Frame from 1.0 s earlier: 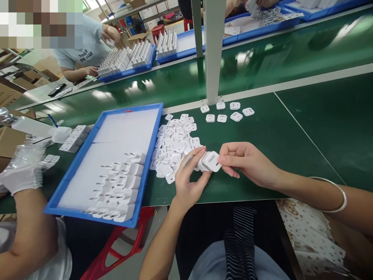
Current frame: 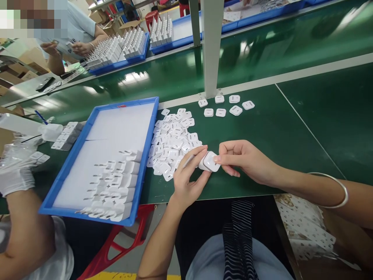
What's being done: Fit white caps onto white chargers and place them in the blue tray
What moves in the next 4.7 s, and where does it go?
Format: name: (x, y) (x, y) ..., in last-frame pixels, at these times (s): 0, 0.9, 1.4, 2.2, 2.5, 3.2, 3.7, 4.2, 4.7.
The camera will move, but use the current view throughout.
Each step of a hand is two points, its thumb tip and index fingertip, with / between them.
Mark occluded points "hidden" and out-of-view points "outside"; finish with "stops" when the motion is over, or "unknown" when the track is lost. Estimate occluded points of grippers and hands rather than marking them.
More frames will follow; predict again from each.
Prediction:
white charger: (206, 162) (209, 163) (204, 158) (129, 130) (104, 148) (111, 167) (113, 157) stops
white square cap: (212, 161) (210, 161) (207, 153) (126, 129) (104, 148) hidden hidden hidden hidden
white square cap: (189, 161) (192, 159) (188, 161) (183, 165) (184, 166) (195, 166) (183, 160) (189, 152) hidden
left hand: (209, 169)/(209, 152) (210, 169)/(211, 152) (212, 167)/(204, 144) (193, 165)/(194, 153) (194, 165)/(194, 153) (204, 168)/(206, 156) (192, 160)/(181, 140) (197, 153)/(194, 149) (199, 159)/(202, 153)
right hand: (212, 160)/(230, 166) (203, 170)/(223, 167) (205, 175)/(205, 154) (134, 139)/(129, 131) (116, 159)/(96, 141) (107, 169)/(120, 164) (102, 147)/(112, 146) (278, 103)/(276, 98) outside

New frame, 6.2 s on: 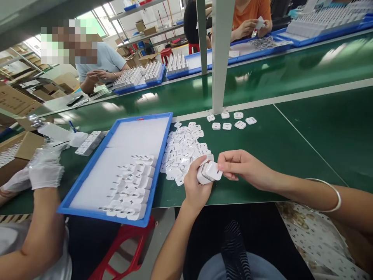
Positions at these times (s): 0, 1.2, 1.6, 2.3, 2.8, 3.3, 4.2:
white charger: (205, 174) (207, 175) (208, 176) (210, 175) (210, 173) (208, 174) (214, 174)
left hand: (214, 172)/(205, 159) (218, 175)/(209, 162) (218, 176)/(210, 162) (218, 175)/(212, 162) (219, 173)/(212, 159) (220, 175)/(212, 161) (214, 174)/(215, 161)

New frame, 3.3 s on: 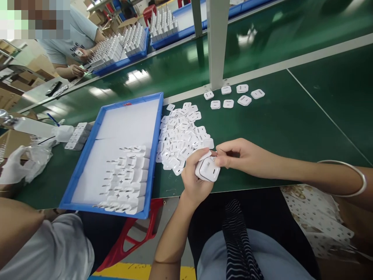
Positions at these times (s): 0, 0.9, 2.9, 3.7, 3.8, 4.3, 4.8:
white charger: (205, 169) (212, 164) (113, 159) hidden hidden hidden hidden
white square cap: (210, 169) (216, 163) hidden hidden hidden hidden hidden
left hand: (219, 165)/(209, 151) (213, 162)/(213, 149) (138, 138)/(134, 141) (191, 171)/(195, 175) (188, 168)/(192, 163) (183, 168)/(182, 160) (186, 167)/(184, 155)
right hand: (210, 163)/(234, 166) (218, 158)/(226, 165) (213, 155)/(227, 163) (209, 149)/(206, 143) (208, 148)/(207, 144) (202, 132)/(206, 137) (202, 144)/(200, 138)

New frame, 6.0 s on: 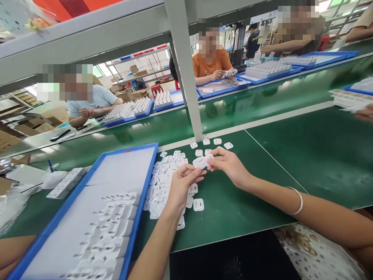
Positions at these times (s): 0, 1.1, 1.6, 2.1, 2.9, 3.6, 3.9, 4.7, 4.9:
white charger: hidden (299, 132) (299, 132) (293, 133) (226, 133) (210, 183) (206, 186) (208, 184) (205, 183)
white square cap: (207, 160) (202, 178) (213, 205) (206, 175) (188, 164) (199, 163) (204, 165) (218, 160) (219, 161)
white square cap: (199, 163) hidden hidden hidden hidden hidden hidden (209, 165) (205, 166)
left hand: (203, 170)/(196, 173) (207, 181)/(201, 183) (217, 216)/(220, 212) (213, 182)/(209, 163) (189, 170)/(196, 172) (213, 187)/(209, 162) (222, 193)/(216, 165) (224, 191)/(220, 169) (222, 186)/(217, 168)
right hand: (205, 162)/(210, 158) (205, 178)/(196, 176) (214, 215)/(214, 214) (285, 132)/(304, 119) (223, 136)/(226, 129) (208, 197)/(204, 178) (214, 175)/(215, 164) (220, 164)/(217, 157) (221, 166)/(217, 157)

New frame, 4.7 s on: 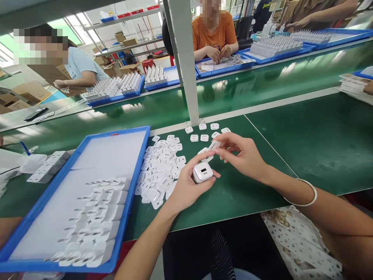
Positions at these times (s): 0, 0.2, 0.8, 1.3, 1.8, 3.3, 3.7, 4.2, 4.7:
white charger: (202, 172) (199, 170) (203, 168) (205, 170) (206, 170) (208, 168) (208, 172) (206, 176) (190, 175)
white square cap: (214, 145) (215, 146) (211, 167) (212, 169) (213, 170) (212, 170) (209, 174) (207, 177) (197, 169)
white square cap: (203, 151) (199, 151) (200, 151) (203, 151) (205, 152) (205, 150) (205, 151) (203, 152) (183, 152)
left hand: (218, 178)/(215, 155) (216, 173)/(212, 154) (216, 178)/(215, 151) (217, 180)/(217, 150) (219, 181)/(219, 151) (218, 182)/(219, 151) (208, 181)/(217, 154) (217, 182)/(217, 154) (209, 185)/(199, 148)
right hand: (216, 150)/(213, 143) (216, 152)/(213, 143) (215, 172)/(205, 160) (215, 175)/(207, 164) (217, 176)/(208, 165) (217, 170)/(226, 156) (220, 171)/(227, 155) (216, 182)/(222, 162) (213, 161)/(213, 152)

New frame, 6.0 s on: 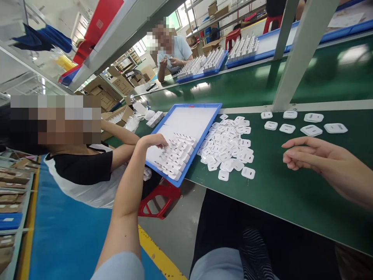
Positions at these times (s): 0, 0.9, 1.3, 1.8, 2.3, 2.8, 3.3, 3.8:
white square cap: hidden hidden hidden hidden hidden (188, 118) (246, 158) (257, 162)
right hand: (286, 152)/(283, 149) (283, 152)/(280, 150) (289, 148)/(284, 147) (285, 146)/(282, 146) (284, 145)/(281, 145) (303, 133)/(302, 134) (278, 152)/(276, 138) (259, 169)/(253, 159)

